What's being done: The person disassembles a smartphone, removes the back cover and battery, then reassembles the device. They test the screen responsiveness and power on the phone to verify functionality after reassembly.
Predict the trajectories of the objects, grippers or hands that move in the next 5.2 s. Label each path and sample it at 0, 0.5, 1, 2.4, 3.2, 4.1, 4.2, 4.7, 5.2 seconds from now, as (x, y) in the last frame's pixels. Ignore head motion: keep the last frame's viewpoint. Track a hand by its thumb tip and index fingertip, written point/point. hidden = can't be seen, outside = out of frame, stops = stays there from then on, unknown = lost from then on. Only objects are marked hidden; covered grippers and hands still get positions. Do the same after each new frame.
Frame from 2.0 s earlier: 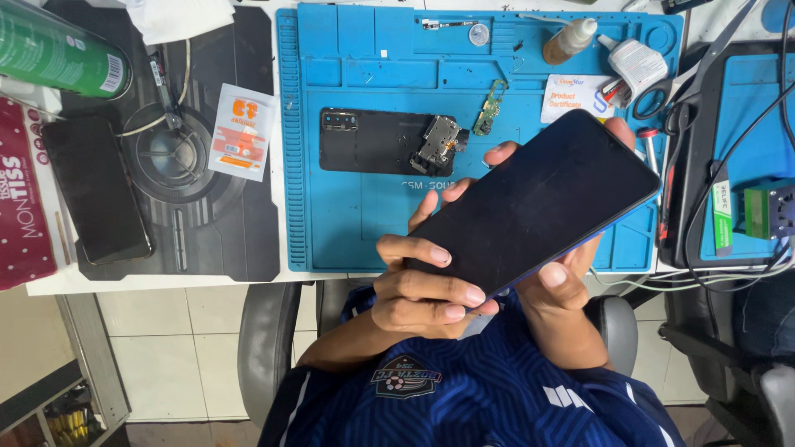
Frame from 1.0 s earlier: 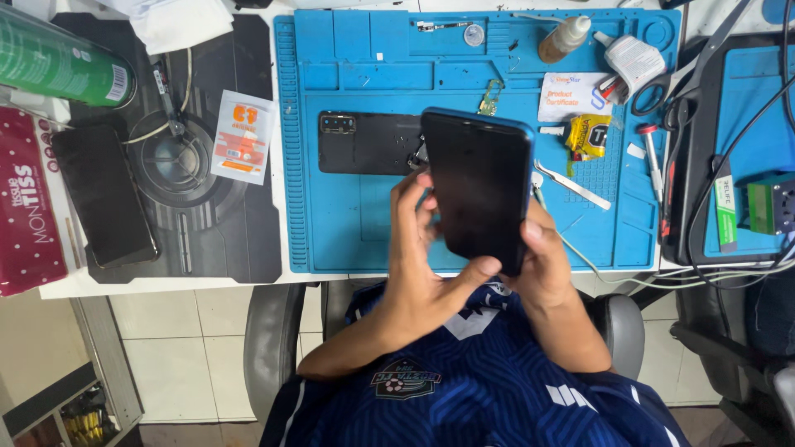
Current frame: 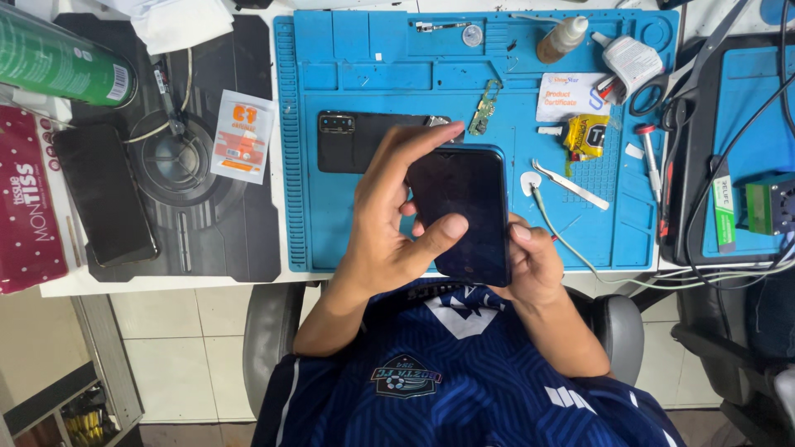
smartphone body with screen and battery: (460, 214) (456, 220) (471, 237) (479, 226) (504, 225) (500, 227) (500, 227) (485, 222) (478, 225)
blue phone frame with metal plate: (463, 211) (460, 218) (473, 240) (480, 225) (506, 226) (505, 229) (505, 229) (486, 223) (479, 227)
left hand: (466, 218)/(450, 131) (477, 224)/(450, 152) (463, 257)/(456, 237) (470, 227)/(469, 224) (491, 234)/(490, 228) (493, 231)/(499, 230) (497, 235)/(499, 232) (461, 238)/(457, 220) (468, 239)/(462, 221)
right hand: (521, 223)/(465, 207) (509, 233)/(451, 222) (476, 258)/(501, 223) (497, 236)/(503, 222) (526, 233)/(530, 221) (520, 235)/(524, 226) (521, 236)/(525, 229) (506, 237)/(522, 209) (484, 236)/(493, 218)

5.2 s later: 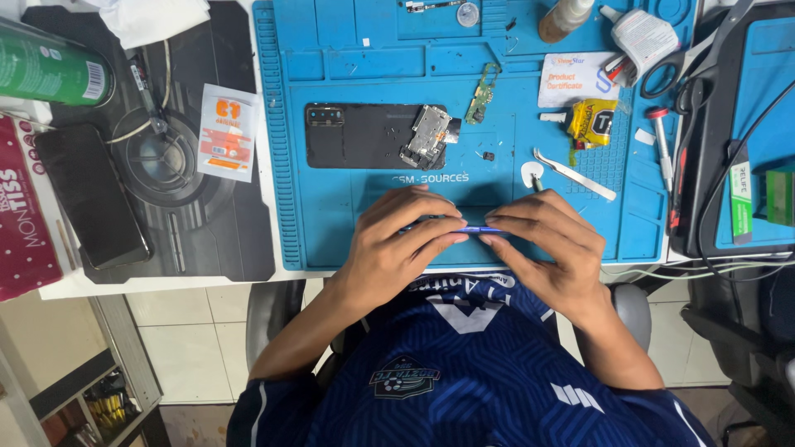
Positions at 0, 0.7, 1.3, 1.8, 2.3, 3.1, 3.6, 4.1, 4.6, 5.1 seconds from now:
smartphone body with screen and battery: (476, 228) (471, 203) (475, 223) (475, 224) (478, 227) (479, 232) (486, 239) (468, 221) (463, 220) (457, 220)
blue phone frame with metal plate: (477, 230) (473, 204) (476, 223) (483, 224) (482, 227) (480, 232) (489, 240) (471, 224) (466, 222) (459, 221)
left hand: (465, 242)/(458, 225) (439, 260)/(377, 133) (436, 240)/(476, 120) (478, 259)/(447, 132) (456, 242)/(466, 131) (453, 246)/(474, 134) (427, 229)/(506, 129) (402, 236)/(500, 136) (417, 255)/(418, 162) (409, 211)/(409, 177)
right hand: (483, 238)/(492, 221) (498, 239)/(522, 241) (474, 259)/(499, 243) (497, 258)/(506, 246) (478, 264)/(511, 242) (473, 267)/(493, 253) (466, 277)/(493, 269) (449, 282)/(509, 192) (475, 268)/(490, 188) (480, 263)/(472, 190)

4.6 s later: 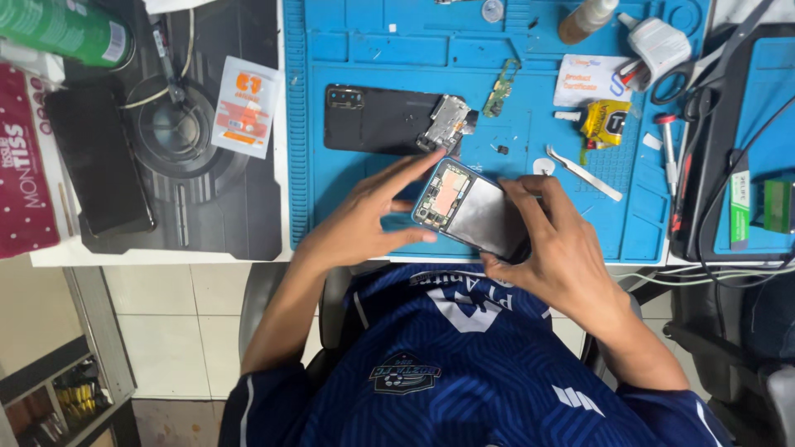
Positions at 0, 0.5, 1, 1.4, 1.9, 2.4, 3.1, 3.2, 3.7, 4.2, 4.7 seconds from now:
smartphone body with screen and battery: (478, 211) (470, 212) (470, 213) (477, 217) (485, 224) (471, 221) (485, 217) (475, 206) (500, 193) (520, 200) (531, 196)
blue phone frame with metal plate: (481, 214) (473, 214) (472, 214) (479, 217) (482, 223) (471, 221) (484, 218) (473, 206) (493, 194) (512, 200) (524, 196)
left hand: (431, 243)/(438, 151) (423, 201)/(427, 168) (423, 188)/(424, 173) (435, 195)/(438, 175) (434, 203)/(436, 189) (436, 209)/(431, 193) (461, 223)/(435, 161) (475, 232)/(452, 148) (503, 225)/(487, 118) (500, 217)/(508, 134) (500, 209)/(525, 128)
right hand: (485, 260)/(506, 182) (489, 256)/(487, 184) (489, 254)/(476, 184) (473, 220)/(489, 194) (473, 231)/(480, 217) (443, 213)/(457, 203) (476, 222)/(494, 210) (469, 216)/(489, 204) (494, 255)/(527, 138) (500, 258)/(569, 139) (499, 255)/(599, 142)

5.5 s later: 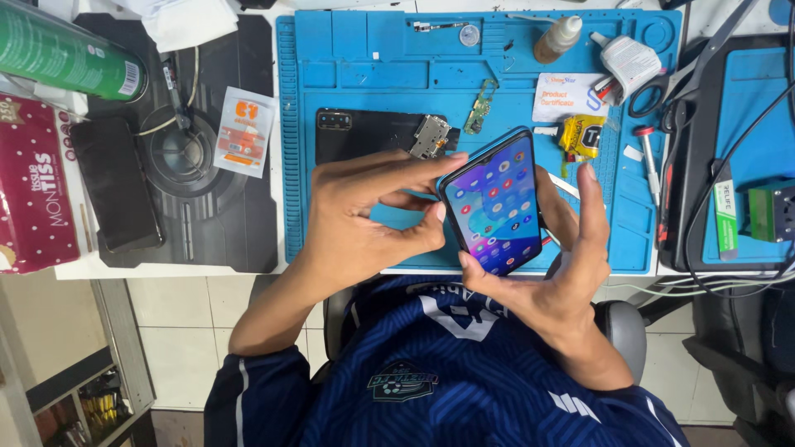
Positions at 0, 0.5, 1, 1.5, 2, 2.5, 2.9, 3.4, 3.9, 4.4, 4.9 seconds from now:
smartphone body with screen and battery: (494, 207) (493, 216) (476, 209) (488, 225) (485, 234) (480, 230) (481, 230) (483, 232) (458, 217) (503, 231) (559, 240)
blue phone frame with metal plate: (492, 205) (490, 214) (472, 209) (488, 225) (486, 235) (481, 231) (482, 231) (484, 233) (462, 218) (508, 231) (571, 238)
left hand: (445, 206)/(458, 151) (435, 211)/(454, 172) (438, 205)/(445, 158) (449, 203)/(456, 154) (431, 205)/(448, 178) (432, 211)/(437, 179) (430, 209)/(436, 177) (425, 206)/(445, 178) (408, 244)/(426, 173) (502, 290)/(508, 176) (578, 271)/(589, 194)
right hand: (459, 253)/(589, 171) (453, 259)/(593, 185) (452, 266)/(554, 160) (509, 241)/(509, 155) (511, 231)/(475, 177) (507, 221)/(475, 184) (505, 222)/(474, 183) (508, 224)/(475, 181) (468, 247)/(481, 185) (496, 270)/(529, 217) (619, 256)/(616, 233)

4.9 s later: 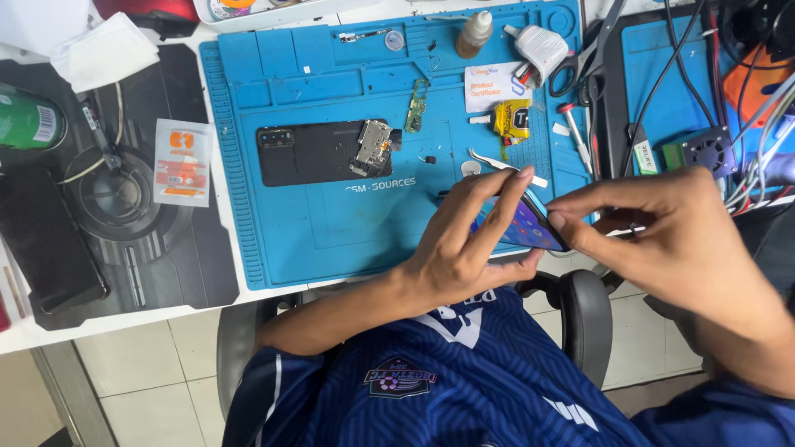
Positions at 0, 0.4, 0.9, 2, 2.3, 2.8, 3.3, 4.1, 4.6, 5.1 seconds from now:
smartphone body with screen and battery: (512, 220) (517, 218) (513, 224) (474, 225) (453, 230) (394, 217) (387, 209) (423, 206) (431, 206) (419, 198)
blue phone frame with metal plate: (522, 216) (526, 214) (523, 219) (481, 219) (457, 227) (404, 212) (401, 206) (435, 199) (438, 199) (426, 190)
left hand: (535, 246)/(526, 171) (547, 242)/(552, 197) (543, 251)/(542, 212) (501, 258)/(469, 201) (481, 266)/(442, 206) (411, 261)/(356, 191) (412, 245)/(356, 182) (457, 235)/(437, 207) (464, 216)/(436, 199) (446, 207)/(415, 185)
right hand: (567, 225)/(560, 205) (580, 237)/(573, 205) (582, 253)/(567, 205) (502, 251)/(518, 223) (475, 277)/(495, 182) (421, 274)/(417, 171) (427, 253)/(422, 194) (461, 233)/(477, 206) (452, 222)/(475, 203) (451, 232)/(461, 205)

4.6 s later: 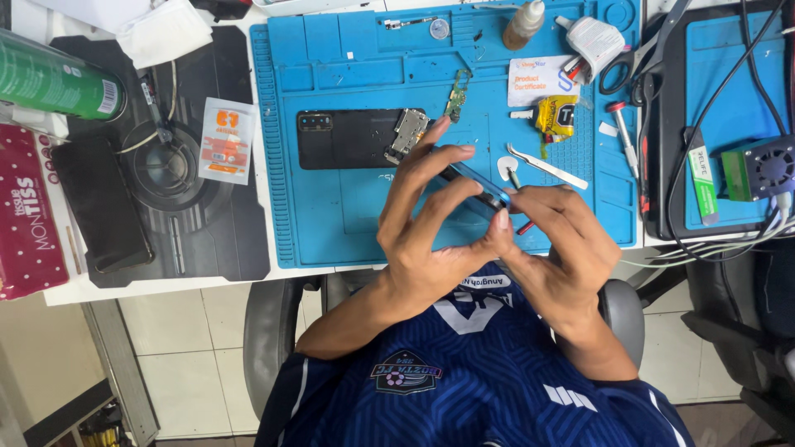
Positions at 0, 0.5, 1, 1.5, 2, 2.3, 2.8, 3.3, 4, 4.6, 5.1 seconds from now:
smartphone body with screen and battery: (472, 195) (460, 186) (465, 195) (462, 177) (442, 160) (416, 177) (391, 214) (401, 219) (401, 219) hidden hidden
blue phone frame with metal plate: (478, 189) (466, 178) (473, 179) (470, 184) (474, 180) (519, 146) (501, 233) (486, 259) (482, 313) (504, 322) (519, 325)
left hand: (505, 208)/(476, 188) (486, 197)/(456, 172) (477, 193)/(449, 165) (471, 203)/(447, 170) (420, 210)/(402, 171) (395, 237)/(365, 180) (357, 262)/(342, 185) (365, 261)/(354, 192) (435, 302)/(435, 249) (480, 280)/(457, 261) (476, 281)/(441, 274)
right hand: (491, 213)/(517, 195) (488, 223)/(500, 196) (500, 210)/(513, 192) (498, 217)/(508, 195) (508, 200)/(521, 181) (548, 175)/(560, 150) (558, 227)/(541, 204) (539, 238)/(528, 219) (510, 269)/(512, 241) (535, 289)/(545, 257) (543, 289)/(549, 256)

